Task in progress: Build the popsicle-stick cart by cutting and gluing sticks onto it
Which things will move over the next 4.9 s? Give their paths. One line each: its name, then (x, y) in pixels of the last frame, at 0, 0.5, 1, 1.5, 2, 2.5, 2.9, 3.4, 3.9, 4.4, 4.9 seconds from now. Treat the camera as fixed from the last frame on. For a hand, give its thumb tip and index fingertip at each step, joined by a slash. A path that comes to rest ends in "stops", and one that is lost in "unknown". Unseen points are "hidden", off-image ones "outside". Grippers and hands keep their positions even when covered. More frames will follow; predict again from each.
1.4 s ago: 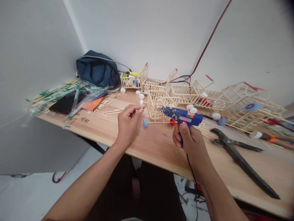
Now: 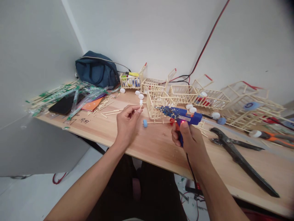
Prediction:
blue hot glue gun: (181, 117) (183, 118) (183, 118) (210, 118) (203, 119) (203, 118) (202, 119) (201, 119) (201, 119) (200, 119) (198, 120)
right hand: (181, 122)/(174, 132) (180, 122)/(178, 134) (182, 123)/(175, 134) (212, 124)/(198, 133) (201, 123)/(192, 135) (199, 123)/(194, 138) (198, 124)/(194, 140) (198, 123)/(194, 141) (198, 124)/(195, 142) (196, 124)/(195, 143) (194, 125)/(193, 142)

